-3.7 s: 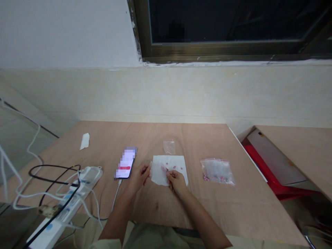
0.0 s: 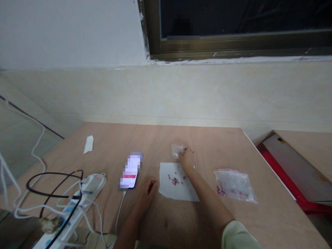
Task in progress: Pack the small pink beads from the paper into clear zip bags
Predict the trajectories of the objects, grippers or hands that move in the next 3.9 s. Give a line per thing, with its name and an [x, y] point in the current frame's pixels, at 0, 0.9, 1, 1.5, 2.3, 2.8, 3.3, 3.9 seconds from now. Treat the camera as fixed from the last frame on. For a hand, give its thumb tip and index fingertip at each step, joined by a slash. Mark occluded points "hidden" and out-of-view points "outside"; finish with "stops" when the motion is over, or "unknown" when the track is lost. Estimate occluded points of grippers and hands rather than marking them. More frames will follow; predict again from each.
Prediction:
clear zip bag: hidden [223, 181] [208, 185] [183, 192] [177, 197] [178, 188] [173, 193] [166, 187]
left hand: [156, 184]/[157, 183] [158, 187]/[160, 184] [166, 191]/[168, 181] [177, 193]/[179, 191] [178, 203]/[173, 205] [176, 191]/[174, 195] [167, 189]/[167, 195] [160, 182]/[158, 187]
right hand: [183, 152]/[183, 149] [226, 190]/[221, 180] [214, 192]/[208, 184] [189, 189]/[185, 187] [180, 199]/[183, 207] [178, 189]/[175, 189] [177, 191]/[176, 189] [176, 188]/[178, 191]

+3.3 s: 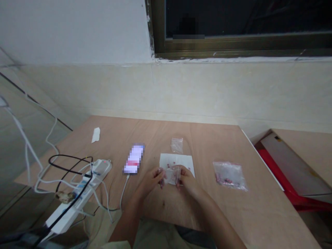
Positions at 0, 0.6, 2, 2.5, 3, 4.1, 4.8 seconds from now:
clear zip bag: [171, 176] [165, 172] [165, 169] [165, 168] [167, 168] [168, 167] [176, 168]
left hand: [165, 172]/[165, 178] [160, 168]/[157, 172] [161, 170]/[157, 179] [161, 170]/[157, 179] [162, 167]/[160, 176] [168, 168]/[165, 171] [164, 181]/[166, 174]
right hand: [174, 173]/[173, 173] [173, 173]/[175, 176] [175, 171]/[176, 175] [174, 172]/[176, 176] [175, 172]/[176, 176] [175, 171]/[176, 176] [182, 169]/[182, 171]

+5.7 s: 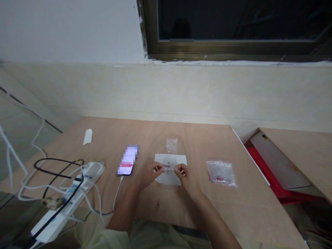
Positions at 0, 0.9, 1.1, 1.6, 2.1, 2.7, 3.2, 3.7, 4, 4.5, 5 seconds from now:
clear zip bag: [169, 172] [171, 179] [172, 182] [175, 164] [171, 144] stops
clear zip bag: hidden hidden hidden hidden hidden hidden hidden [221, 171] [218, 170] [196, 158] [179, 171]
left hand: [164, 169]/[164, 172] [164, 165]/[165, 169] [164, 168]/[165, 172] [154, 164]/[156, 167] [152, 167]/[154, 170] [153, 168]/[155, 171] [153, 168]/[154, 170] [153, 169]/[154, 171] [153, 169]/[154, 171] [157, 162]/[158, 161] [169, 174]/[169, 178]
right hand: [174, 168]/[174, 171] [174, 164]/[175, 168] [174, 166]/[178, 171] [177, 163]/[178, 169] [173, 143]/[174, 144] [177, 143]/[175, 144] [177, 141]/[175, 142] [192, 151]/[196, 148] [211, 171]/[209, 168] [204, 160]/[200, 160] [183, 169]/[186, 166]

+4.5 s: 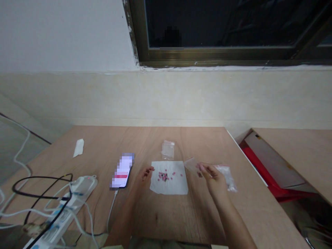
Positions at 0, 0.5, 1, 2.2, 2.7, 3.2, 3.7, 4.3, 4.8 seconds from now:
clear zip bag: [193, 166] [176, 182] [167, 184] [165, 188] [155, 184] [156, 185] [156, 183] [157, 180] [158, 180]
left hand: [153, 172]/[155, 171] [166, 185]/[166, 189] [166, 184]/[168, 187] [157, 185]/[157, 182] [151, 180]/[149, 187] [148, 185]/[147, 190] [150, 179]/[147, 186] [151, 179]/[147, 190] [152, 179]/[149, 190]
right hand: [201, 167]/[198, 167] [181, 178]/[183, 174] [166, 179]/[168, 186] [170, 187]/[165, 185] [163, 185]/[165, 185] [165, 181]/[168, 186] stops

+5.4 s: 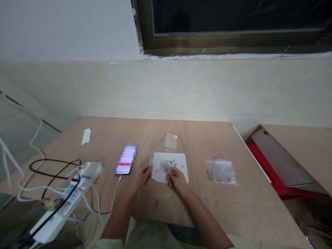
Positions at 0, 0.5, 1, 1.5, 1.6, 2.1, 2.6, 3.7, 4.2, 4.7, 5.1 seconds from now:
clear zip bag: [159, 168] [161, 168] [162, 171] [167, 170] [168, 169] [167, 178] [167, 173] [170, 140] stops
left hand: [153, 167]/[151, 175] [159, 166]/[155, 174] [161, 174]/[159, 176] [160, 167]/[162, 167] [162, 164]/[162, 166] [166, 168]/[168, 170] [163, 165]/[163, 169] [150, 170]/[151, 170] stops
right hand: [167, 170]/[169, 174] [168, 170]/[169, 173] [169, 171]/[169, 170] [173, 170]/[176, 173] [173, 168]/[175, 170] [169, 167]/[170, 170] [172, 163]/[174, 167] [172, 139]/[173, 141] [177, 143]/[181, 144] [226, 173]/[228, 171] [231, 172]/[229, 170]

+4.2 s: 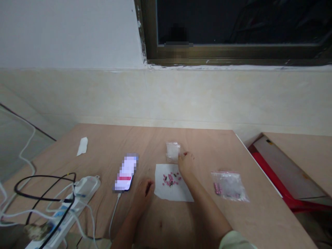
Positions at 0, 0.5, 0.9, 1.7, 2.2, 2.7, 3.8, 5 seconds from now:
clear zip bag: [229, 186] [228, 185] [233, 188] [232, 186] [237, 188] [299, 184] [171, 187] [163, 188]
left hand: [153, 185]/[154, 185] [154, 186]/[154, 185] [154, 186]/[154, 185] [150, 182]/[151, 181] [151, 183]/[151, 182] [150, 180]/[150, 179] [173, 194]/[171, 196] [156, 187]/[154, 194]
right hand: [182, 154]/[185, 154] [236, 188]/[237, 185] [242, 188]/[239, 185] [242, 185]/[242, 186] [248, 185]/[248, 187] [298, 186]/[299, 180] [174, 186]/[176, 194] [174, 186]/[175, 185]

